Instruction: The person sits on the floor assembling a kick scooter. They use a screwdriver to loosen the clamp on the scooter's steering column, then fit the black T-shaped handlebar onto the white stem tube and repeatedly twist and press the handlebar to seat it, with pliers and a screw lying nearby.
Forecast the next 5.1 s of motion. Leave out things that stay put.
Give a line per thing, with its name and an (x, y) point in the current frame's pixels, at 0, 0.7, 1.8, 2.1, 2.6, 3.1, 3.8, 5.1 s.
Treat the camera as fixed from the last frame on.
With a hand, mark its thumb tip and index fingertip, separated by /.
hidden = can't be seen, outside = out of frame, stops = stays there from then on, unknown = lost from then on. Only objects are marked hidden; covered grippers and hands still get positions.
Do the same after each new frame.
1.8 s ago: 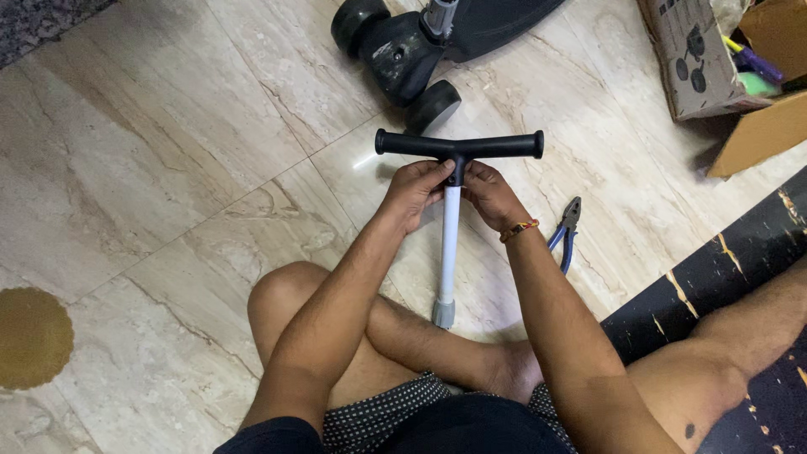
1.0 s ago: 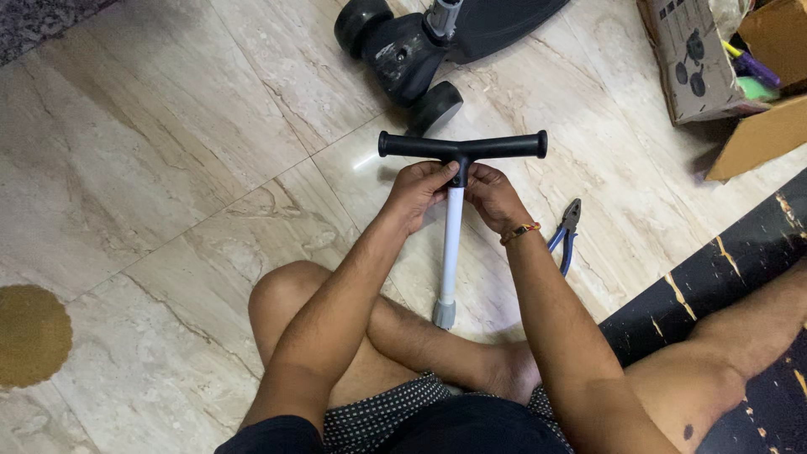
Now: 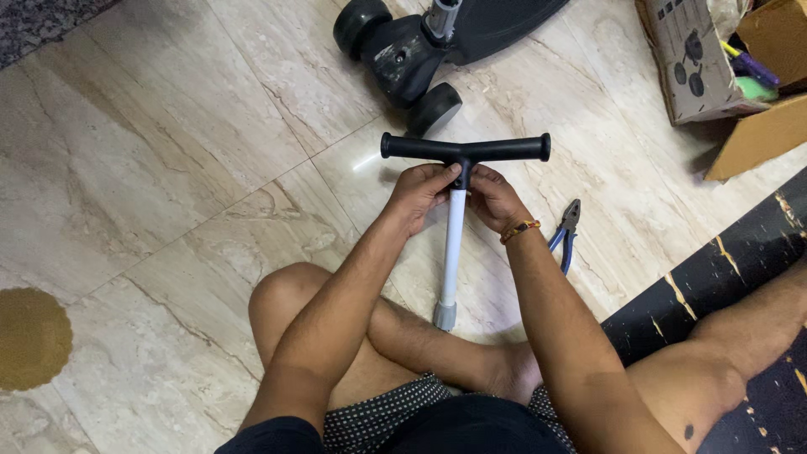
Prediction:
black T-handlebar with white stem tube: (458, 192) (459, 192) (457, 191) (454, 191) (449, 191) (445, 190) (448, 189) (440, 192)
left hand: (456, 167)/(454, 177) (457, 167)/(455, 178) (457, 168)/(456, 174) (455, 168)/(453, 171) (448, 167)/(448, 171) (444, 163)/(442, 176) (443, 162)/(440, 173) (440, 147)/(444, 168)
right hand: (466, 175)/(461, 173) (467, 175)/(459, 172) (470, 180)/(463, 181) (464, 179)/(460, 183) (444, 203)/(444, 197) (438, 203)/(440, 199) (441, 202)/(449, 197) (433, 208)/(435, 207)

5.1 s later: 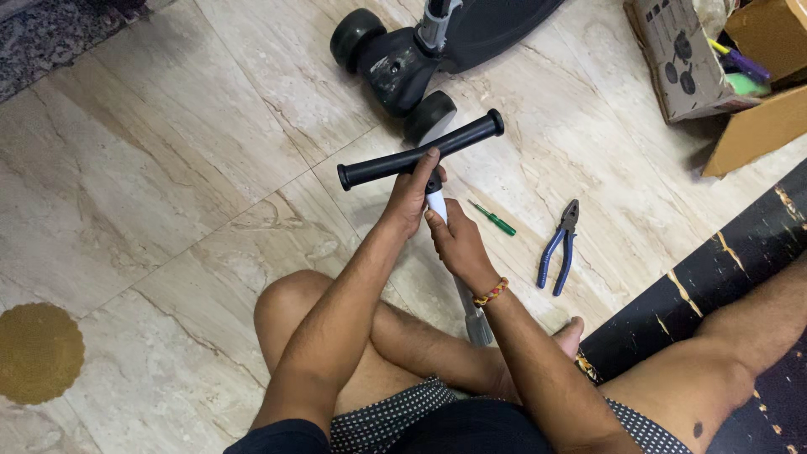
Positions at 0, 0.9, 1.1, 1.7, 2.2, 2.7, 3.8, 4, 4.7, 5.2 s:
black T-handlebar with white stem tube: (435, 195) (420, 198) (420, 199) (420, 202) (438, 208) (440, 208) (443, 211) stops
left hand: (433, 152)/(438, 173) (406, 150)/(423, 183) (405, 149)/(424, 182) (405, 151)/(426, 184) (429, 159)/(449, 179) (435, 159)/(456, 176) (444, 163)/(456, 182) (445, 164)/(457, 182) (450, 167)/(464, 181) (451, 168)/(464, 187)
right hand: (429, 212)/(432, 211) (446, 197)/(445, 185) (438, 198)/(438, 181) (435, 200)/(435, 184) (448, 193)/(448, 188) (450, 194)/(454, 184) (454, 199)/(460, 186) stops

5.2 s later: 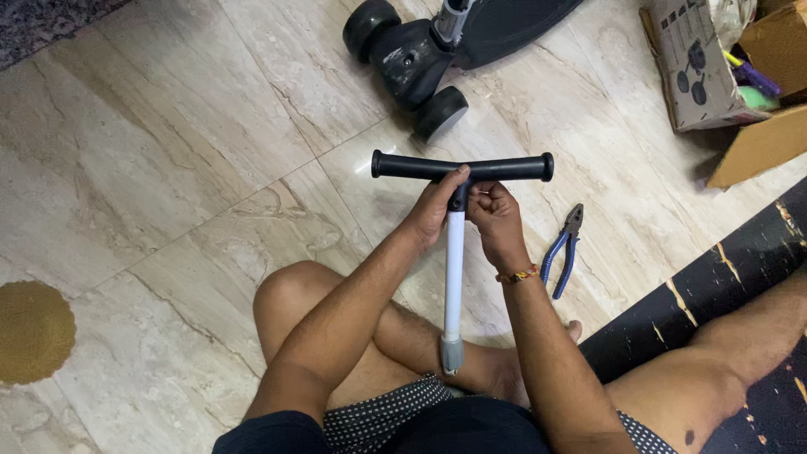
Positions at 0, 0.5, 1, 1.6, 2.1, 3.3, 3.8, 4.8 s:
black T-handlebar with white stem tube: (456, 214) (457, 215) (456, 214) (457, 213) (459, 213) (476, 217) stops
left hand: (463, 168)/(475, 188) (464, 168)/(475, 187) (464, 168)/(473, 193) (467, 169)/(471, 189) (462, 167)/(470, 195) (460, 200)/(464, 187) stops
right hand: (466, 199)/(470, 190) (468, 202)/(471, 193) (473, 202)/(471, 194) (471, 206)/(469, 197) (471, 206)/(467, 196) (488, 209)/(484, 190) stops

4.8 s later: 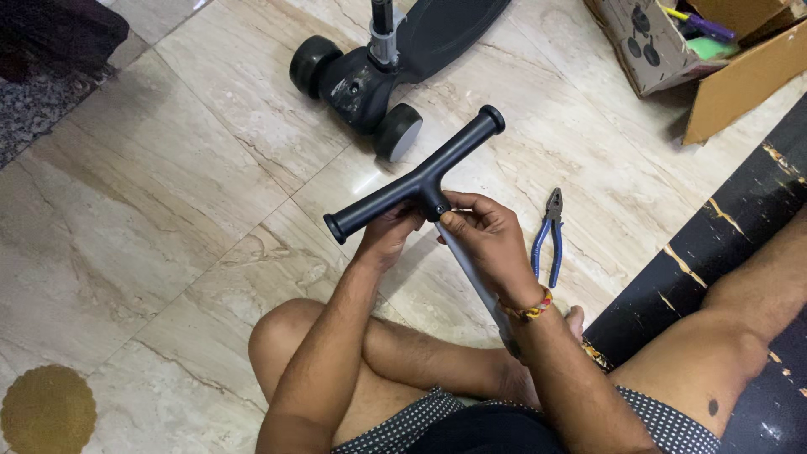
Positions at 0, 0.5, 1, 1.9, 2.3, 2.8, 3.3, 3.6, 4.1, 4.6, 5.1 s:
black T-handlebar with white stem tube: (441, 226) (442, 222) (427, 217) (417, 212) stops
left hand: (426, 211)/(429, 202) (421, 210)/(416, 206) (428, 195)/(431, 203) (404, 183)/(408, 196) (407, 184)/(413, 198) stops
right hand: (444, 219)/(440, 199) (443, 213)/(445, 196) (431, 212)/(436, 198) (406, 227)/(403, 211) (395, 229)/(395, 224) (398, 228)/(399, 217) (398, 232)/(397, 228) (420, 215)/(418, 207) (422, 205)/(421, 196) stops

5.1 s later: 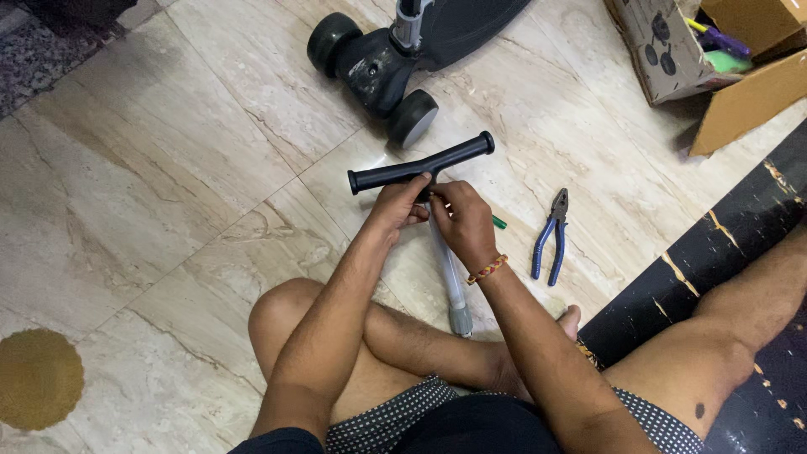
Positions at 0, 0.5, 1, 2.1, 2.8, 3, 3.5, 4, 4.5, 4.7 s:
black T-handlebar with white stem tube: (431, 204) (431, 206) (431, 205) (430, 206) (432, 205) (433, 205) (434, 204) (425, 197) (408, 199) (412, 202)
small metal screw: hidden hidden hidden hidden (433, 193) (433, 194) (453, 206) (440, 211) (461, 189) (438, 182)
left hand: (427, 175)/(431, 190) (427, 175)/(431, 190) (427, 175)/(432, 191) (427, 176)/(429, 194) (426, 177)/(431, 192) (427, 177)/(431, 191) (425, 176)/(433, 192) (405, 164)/(433, 171) (384, 167)/(423, 166) (387, 166)/(429, 157)
right hand: (434, 200)/(435, 188) (433, 201)/(435, 189) (430, 200)/(433, 190) (432, 198)/(436, 194) (431, 201)/(437, 190) (430, 202)/(437, 188) (455, 199)/(456, 195) (440, 217)/(441, 212) (464, 193)/(463, 183) (442, 186)/(436, 176)

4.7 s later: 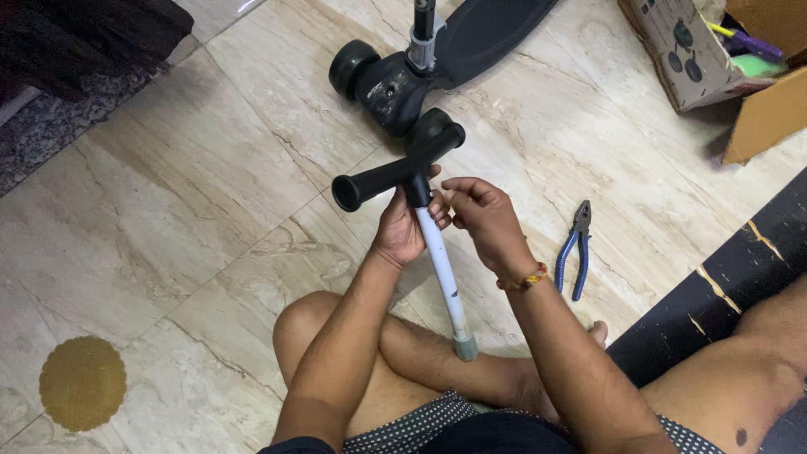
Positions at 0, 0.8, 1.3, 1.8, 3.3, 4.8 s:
small metal screw: (448, 192) (436, 193) hidden hidden (458, 240) (458, 240)
left hand: (397, 179)/(438, 169) (400, 180)/(426, 175) (398, 174)/(427, 175) (406, 173)/(435, 175) (394, 171)/(420, 168) (402, 178)/(423, 167)
right hand: (451, 195)/(445, 186) (432, 200)/(440, 197) (431, 190)/(442, 195) (442, 190)/(454, 185) (476, 214)/(468, 209) (430, 192)/(432, 166)

